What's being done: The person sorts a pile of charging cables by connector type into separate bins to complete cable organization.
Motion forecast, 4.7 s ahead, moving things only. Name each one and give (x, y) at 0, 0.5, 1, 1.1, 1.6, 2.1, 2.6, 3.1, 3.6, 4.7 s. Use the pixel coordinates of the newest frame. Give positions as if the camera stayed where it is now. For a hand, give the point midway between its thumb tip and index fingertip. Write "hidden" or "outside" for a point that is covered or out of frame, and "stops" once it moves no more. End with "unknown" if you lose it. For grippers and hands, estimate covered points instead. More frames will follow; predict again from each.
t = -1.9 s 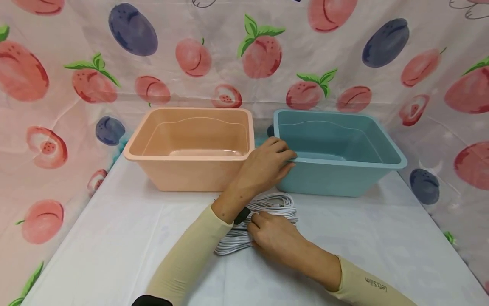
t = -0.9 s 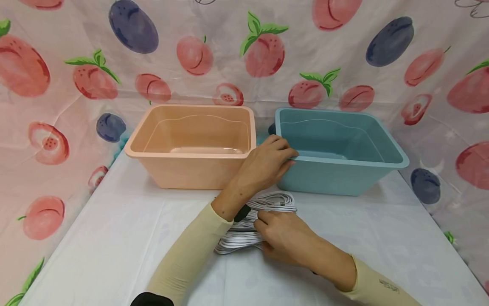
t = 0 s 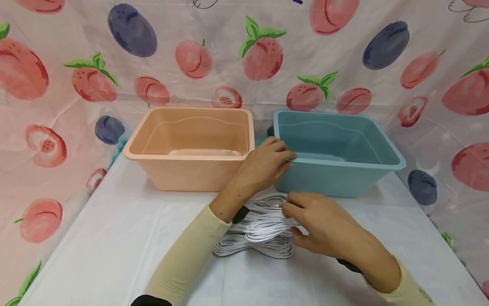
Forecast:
coiled white charging cable: (287, 224) (310, 200) (323, 177) (327, 174) (336, 159) (342, 152) (343, 151) hidden hidden hidden
right hand: (292, 224) (310, 200) (326, 178) (328, 175) (338, 159) (344, 152) (344, 152) (342, 155) (331, 162) (298, 186)

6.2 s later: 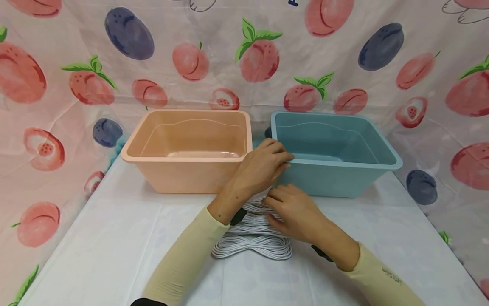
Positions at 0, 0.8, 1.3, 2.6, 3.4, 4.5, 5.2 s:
coiled white charging cable: (258, 219) (258, 219) (258, 219) (257, 220) (256, 218) (271, 220) (290, 208)
right hand: (266, 210) (258, 220) (257, 219) (256, 219) (254, 219) (274, 219) (287, 210)

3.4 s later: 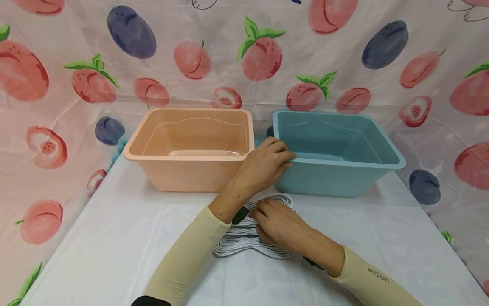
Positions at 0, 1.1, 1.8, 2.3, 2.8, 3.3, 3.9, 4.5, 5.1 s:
coiled white charging cable: (259, 219) (275, 221) (294, 210) (310, 195) (322, 178) (330, 165) (339, 152) stops
right hand: (257, 219) (277, 220) (290, 211) (302, 199) (314, 181) (326, 167) (335, 152) stops

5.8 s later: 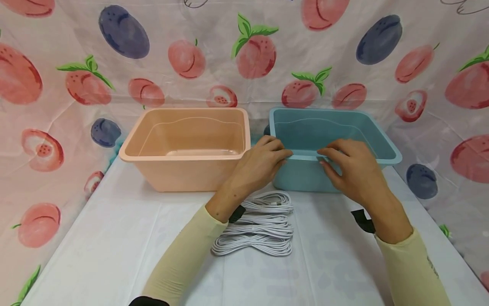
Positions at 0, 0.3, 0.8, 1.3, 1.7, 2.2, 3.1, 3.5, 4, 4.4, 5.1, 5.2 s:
right hand: (320, 159) (314, 165) (303, 175) (293, 185) (285, 192) (275, 197) (263, 207) (261, 209) (259, 209) (260, 207) (265, 206) (267, 205)

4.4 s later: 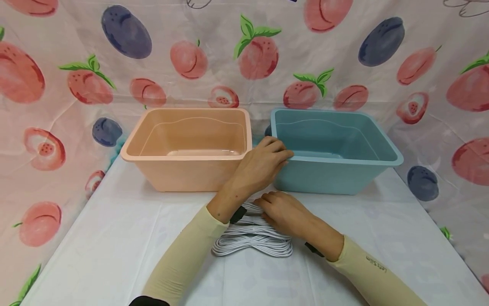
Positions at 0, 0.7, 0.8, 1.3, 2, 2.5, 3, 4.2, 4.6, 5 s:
coiled white charging cable: (258, 207) (265, 207) (266, 206) (275, 202) (286, 199) (295, 195) (304, 190) (330, 177) (337, 171) (345, 163)
right hand: (261, 208) (266, 206) (268, 206) (275, 203) (287, 198) (295, 195) (303, 191) (331, 181) (338, 175) (347, 164)

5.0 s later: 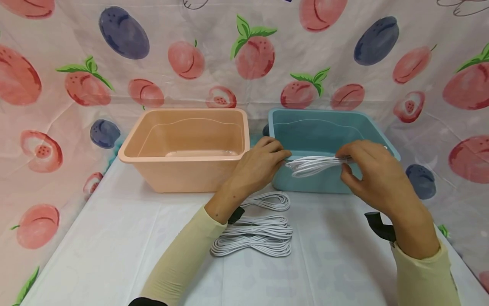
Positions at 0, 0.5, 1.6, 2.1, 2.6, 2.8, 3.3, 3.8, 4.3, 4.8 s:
coiled white charging cable: (341, 161) (344, 150) (339, 147) (336, 149) hidden hidden hidden hidden hidden hidden
right hand: (343, 162) (347, 151) (341, 148) (337, 151) (335, 154) (331, 156) (320, 163) (310, 171) (300, 178) (291, 184)

